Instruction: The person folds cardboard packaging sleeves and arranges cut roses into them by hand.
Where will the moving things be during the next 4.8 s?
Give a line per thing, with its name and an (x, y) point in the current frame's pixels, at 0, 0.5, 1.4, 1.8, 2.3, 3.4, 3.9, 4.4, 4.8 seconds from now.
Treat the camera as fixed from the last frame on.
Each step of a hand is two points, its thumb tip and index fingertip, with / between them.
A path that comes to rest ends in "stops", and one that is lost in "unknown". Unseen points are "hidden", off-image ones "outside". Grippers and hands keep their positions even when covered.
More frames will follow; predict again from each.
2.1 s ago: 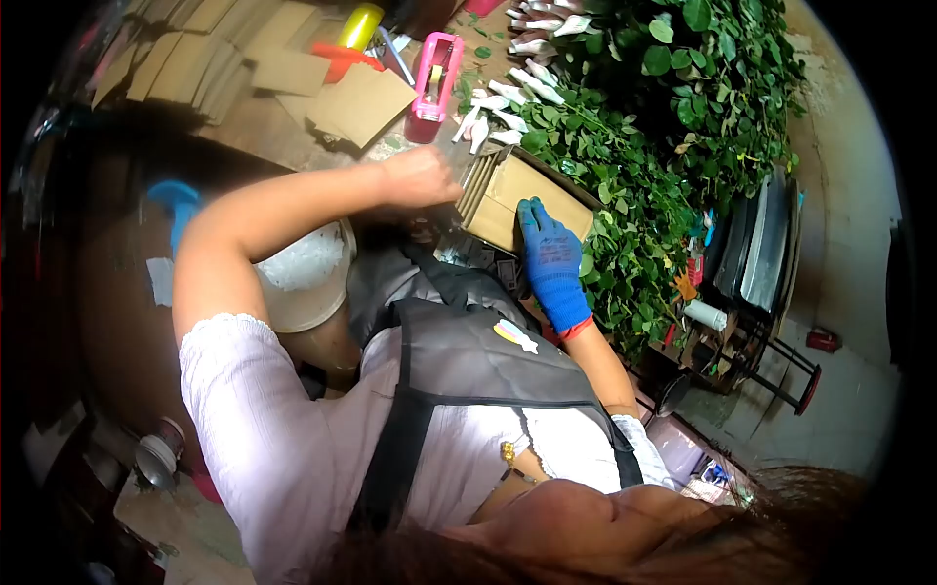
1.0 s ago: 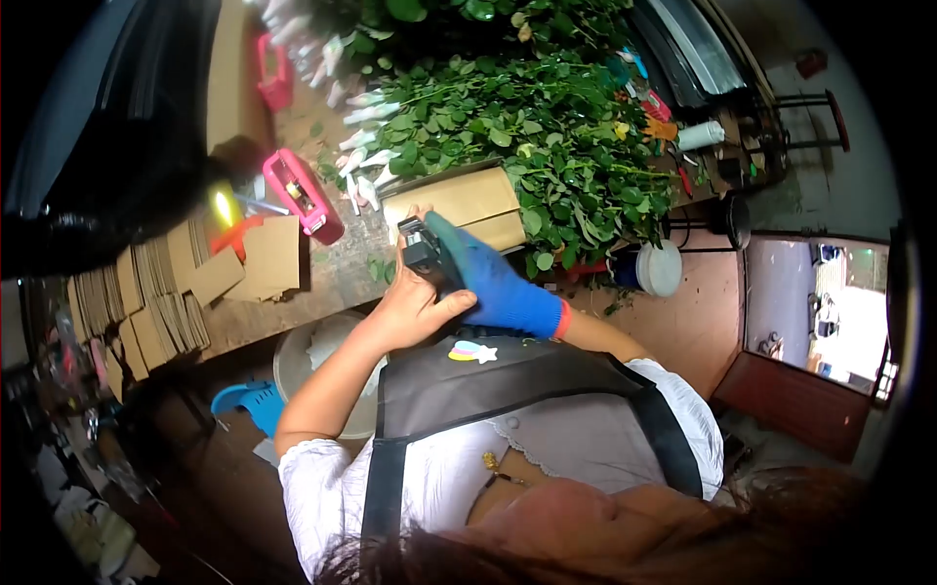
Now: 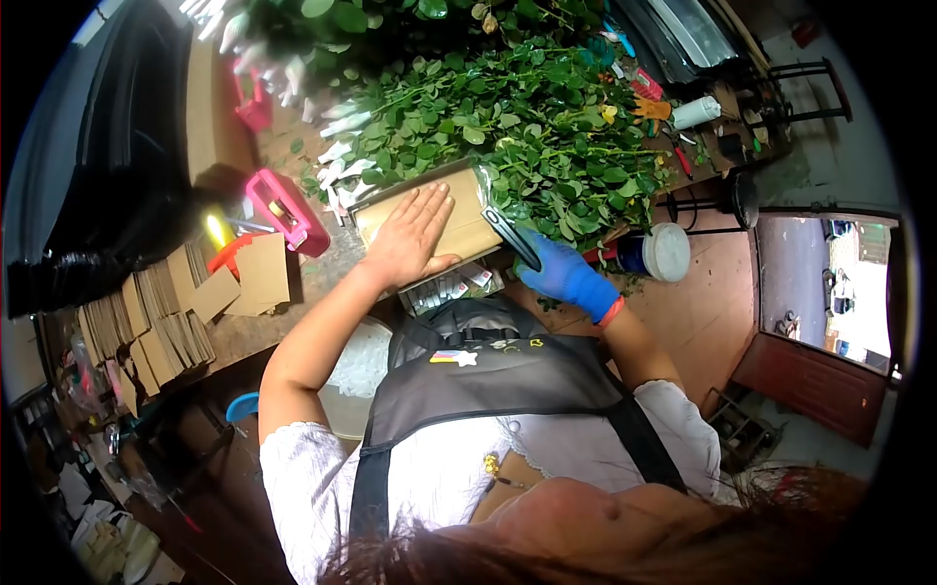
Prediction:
black and silver plier stapler: (509, 237) (470, 232) (342, 261) stops
left hand: (457, 256)/(447, 197) (452, 266)/(425, 218) (291, 227)/(297, 240) (310, 254)/(311, 266) (394, 231)/(384, 246) (327, 293)/(339, 287) (329, 246)/(331, 255) (482, 151)/(486, 132) (483, 152)/(487, 129)
right hand: (520, 269)/(524, 227) (472, 296)/(472, 227) (454, 258)/(444, 225) (469, 268)/(459, 234) (461, 265)/(450, 232) (323, 284)/(323, 284) (363, 316)/(365, 310) (528, 237)/(508, 247) (500, 235)/(489, 243)

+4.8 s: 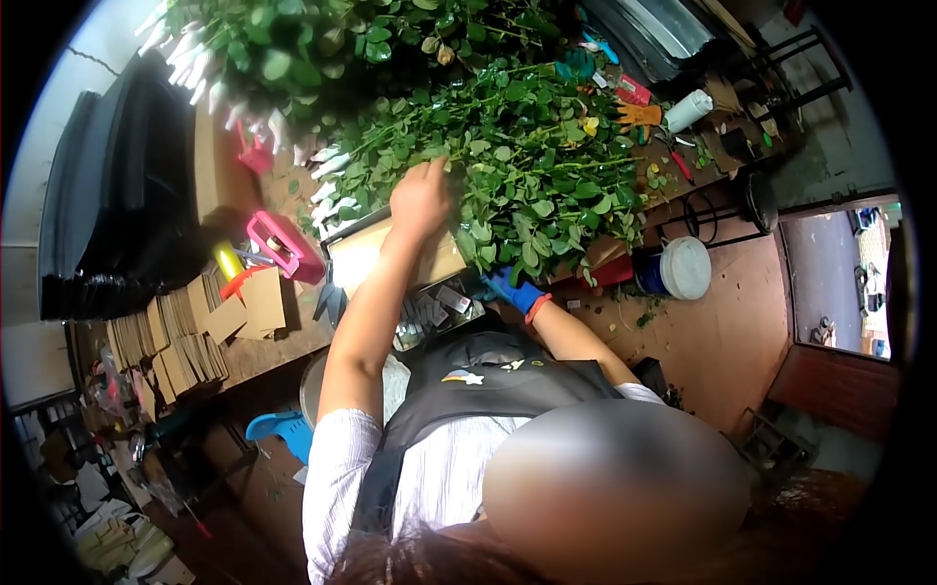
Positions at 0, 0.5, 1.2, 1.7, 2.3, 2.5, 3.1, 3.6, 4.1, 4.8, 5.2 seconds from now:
rose bundle wrapped in brown cardboard: (433, 257) (433, 257) (498, 242) (669, 404) (645, 486) (664, 481) (701, 372) (694, 363) (674, 362) stops
left hand: (439, 181)/(440, 158) (325, 296)/(326, 293) (386, 296)/(398, 222) (573, 483)/(629, 448) (623, 517)/(651, 498) (654, 499)/(679, 482) (699, 369)/(705, 354) (637, 382)/(640, 371) (636, 376)/(642, 368) (624, 352)/(611, 350) (583, 302)/(589, 281)
right hand: (484, 261)/(475, 269) (350, 330)/(333, 312) (583, 306)/(570, 276) (687, 488)/(687, 449) (612, 523)/(639, 502) (643, 508)/(662, 493) (702, 395)/(694, 380) (697, 372)/(689, 374) (663, 369)/(664, 368) (625, 434)/(619, 434) (629, 413)/(627, 410)

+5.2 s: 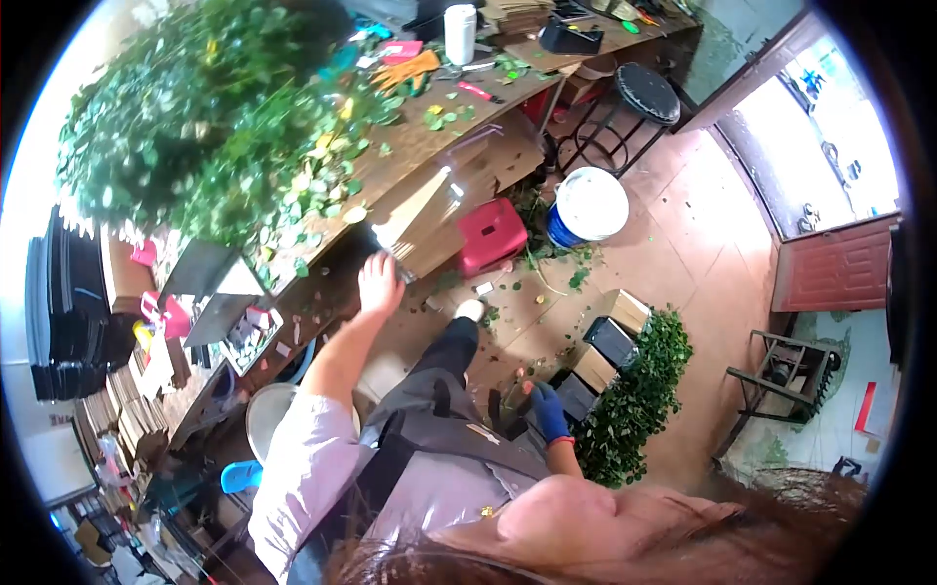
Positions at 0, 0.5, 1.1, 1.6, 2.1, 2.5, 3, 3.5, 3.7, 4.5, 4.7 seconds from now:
long corrugated cardboard sheet: (420, 209) (413, 210) (429, 332) (382, 374) (198, 289) (170, 305) (211, 292) (223, 297) (200, 289) (218, 267) (236, 273)
small cardboard divider card: (163, 358) (163, 358) (163, 358) (163, 358) (163, 358) (163, 358) (163, 358) (163, 358) (163, 358) (146, 350) (198, 321)
left hand: (400, 281)/(392, 257) (416, 250)/(414, 245) (356, 287)/(372, 286) (364, 340)/(363, 329) (256, 356)/(260, 360) (176, 335)/(178, 346) (221, 314)/(214, 289) (235, 320)/(219, 290) (234, 318)/(220, 288) (215, 313)/(215, 297) (233, 307)/(238, 295)
right hand: (532, 391)/(532, 388) (477, 391)/(467, 384) (493, 424)/(508, 410) (359, 377)/(326, 321) (93, 321)/(73, 311) (140, 277)/(138, 269) (171, 273)/(168, 268) (188, 282)/(181, 267) (173, 345)/(163, 324) (144, 346)/(139, 344) (189, 315)/(197, 314)

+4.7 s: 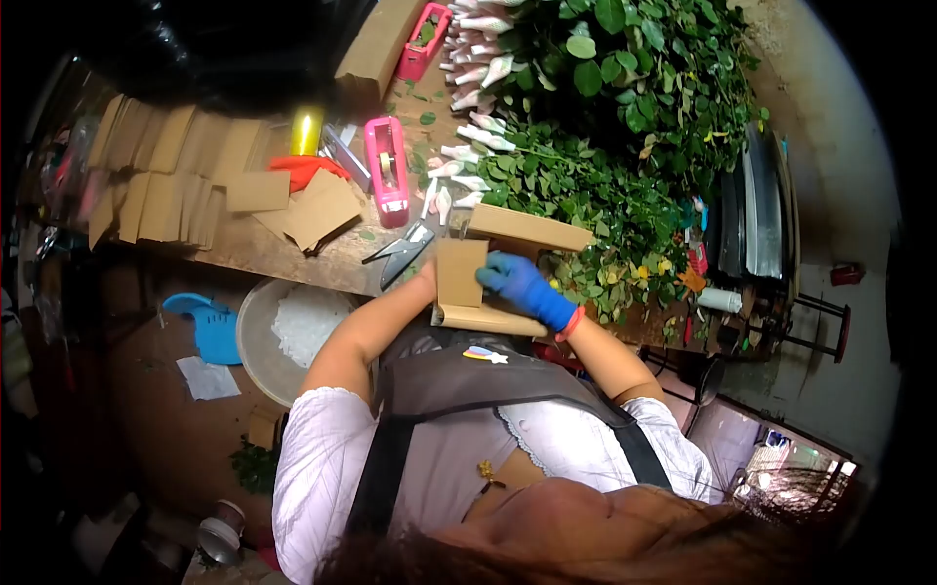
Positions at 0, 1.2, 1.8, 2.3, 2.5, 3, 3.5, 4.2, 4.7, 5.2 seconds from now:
long corrugated cardboard sheet: (505, 252) (553, 285) (558, 277) stops
small cardboard divider card: (461, 272) (494, 275) (504, 272) (508, 265) stops
long-stemmed leafy rose: hidden hidden hidden hidden hidden (599, 193) (653, 209) (649, 252) (560, 310) (553, 308)
left hand: (482, 283)/(489, 272) (466, 299)/(480, 281) (469, 299)/(483, 279) (470, 298)/(483, 279) (469, 299)/(482, 280) (471, 296)/(484, 277) (467, 297)/(480, 281) (473, 300)/(484, 274) (474, 302)/(478, 284) (478, 301)/(479, 288)
right hand: (479, 274)/(477, 274) (570, 180)/(583, 135) (619, 166)/(608, 138) (569, 260)/(564, 239) (605, 204)/(600, 196) (605, 188)/(603, 174) (662, 225)/(665, 204) (661, 239)/(652, 222) (574, 307)/(571, 300) (586, 211)/(582, 202)

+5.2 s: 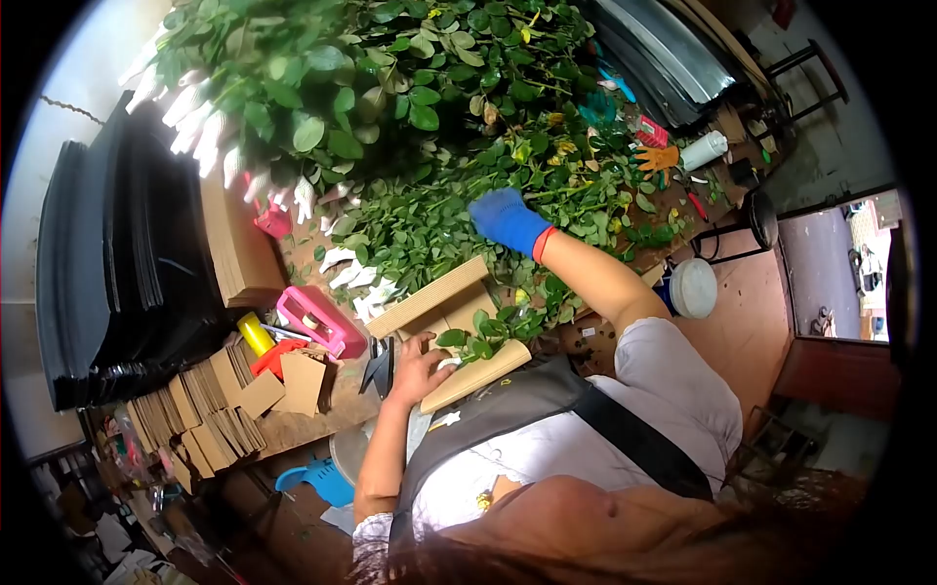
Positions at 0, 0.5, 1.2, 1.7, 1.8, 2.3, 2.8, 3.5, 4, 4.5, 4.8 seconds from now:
long-stemmed leafy rose: (473, 215) (432, 174) (525, 282) (506, 309) stops
long-stemmed leafy rose: hidden hidden (477, 200) (482, 190) (482, 180) (517, 289) (499, 296) stops
long-stemmed leafy rose: hidden hidden hidden hidden hidden hidden hidden hidden (465, 206) (480, 138) (492, 205)
left hand: (452, 369)/(447, 357) (451, 370)/(445, 357) (450, 366)/(424, 324) (444, 359)/(444, 349) (441, 360)/(444, 350) (444, 353)/(424, 326) (437, 344)/(431, 335) stops
right hand: (482, 218)/(476, 212) (438, 183)/(418, 172) (547, 287)/(541, 276) (493, 194)/(488, 183) (487, 174)/(483, 164) (536, 292)/(524, 288) (456, 187)/(451, 179) (460, 196)/(455, 186) (475, 200)/(471, 195) (531, 145)/(505, 123) (544, 200)/(520, 181)

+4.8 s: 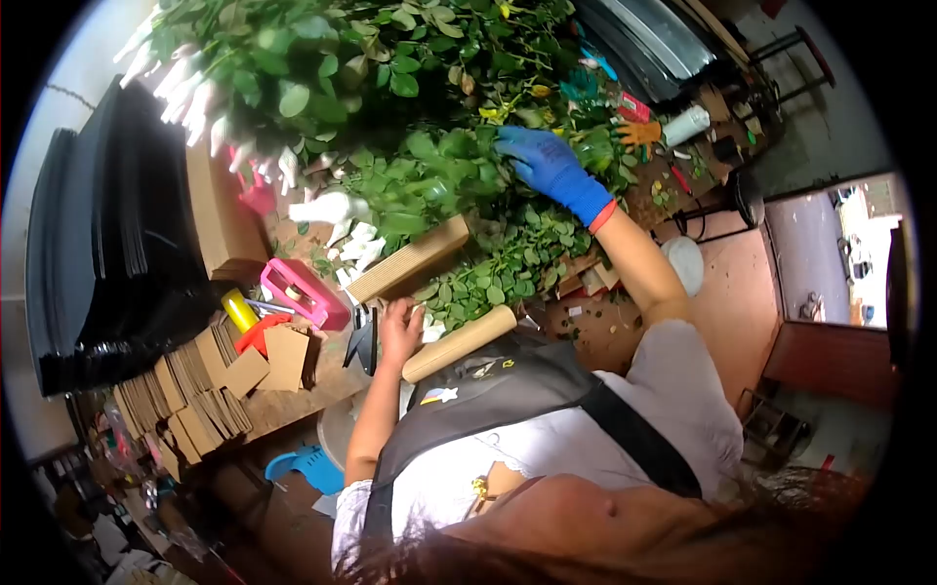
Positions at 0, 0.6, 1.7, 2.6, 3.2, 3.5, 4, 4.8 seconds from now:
long-stemmed leafy rose: (505, 290) (505, 290) (505, 290) (505, 290) (505, 290) (505, 290) (505, 290) (487, 308)
long-stemmed leafy rose: (489, 268) (489, 268) (489, 268) (489, 268) (489, 268) (489, 268) (464, 284) (441, 296)
long-stemmed leafy rose: (471, 165) (504, 248) hidden (433, 281) stops
long-stemmed leafy rose: hidden hidden (494, 237) (441, 264) (440, 264) hidden hidden (435, 267)
bunch of white foam bud nets: hidden hidden hidden (408, 308) (397, 303) (358, 334) (355, 349) (406, 354)
left hand: (421, 313)/(416, 308) (423, 313)/(405, 292) (415, 307)/(409, 299) (388, 301)/(391, 299) (392, 298)/(393, 302) (367, 321)/(368, 331) (364, 331)/(368, 346) (420, 343)/(412, 343)
right hand: (523, 160)/(498, 140) (530, 241)/(521, 238) (531, 224)/(517, 215) (431, 284)/(434, 266) (432, 290)/(431, 269) (433, 296)/(434, 272) (435, 303)/(434, 275) (449, 323)/(452, 318)

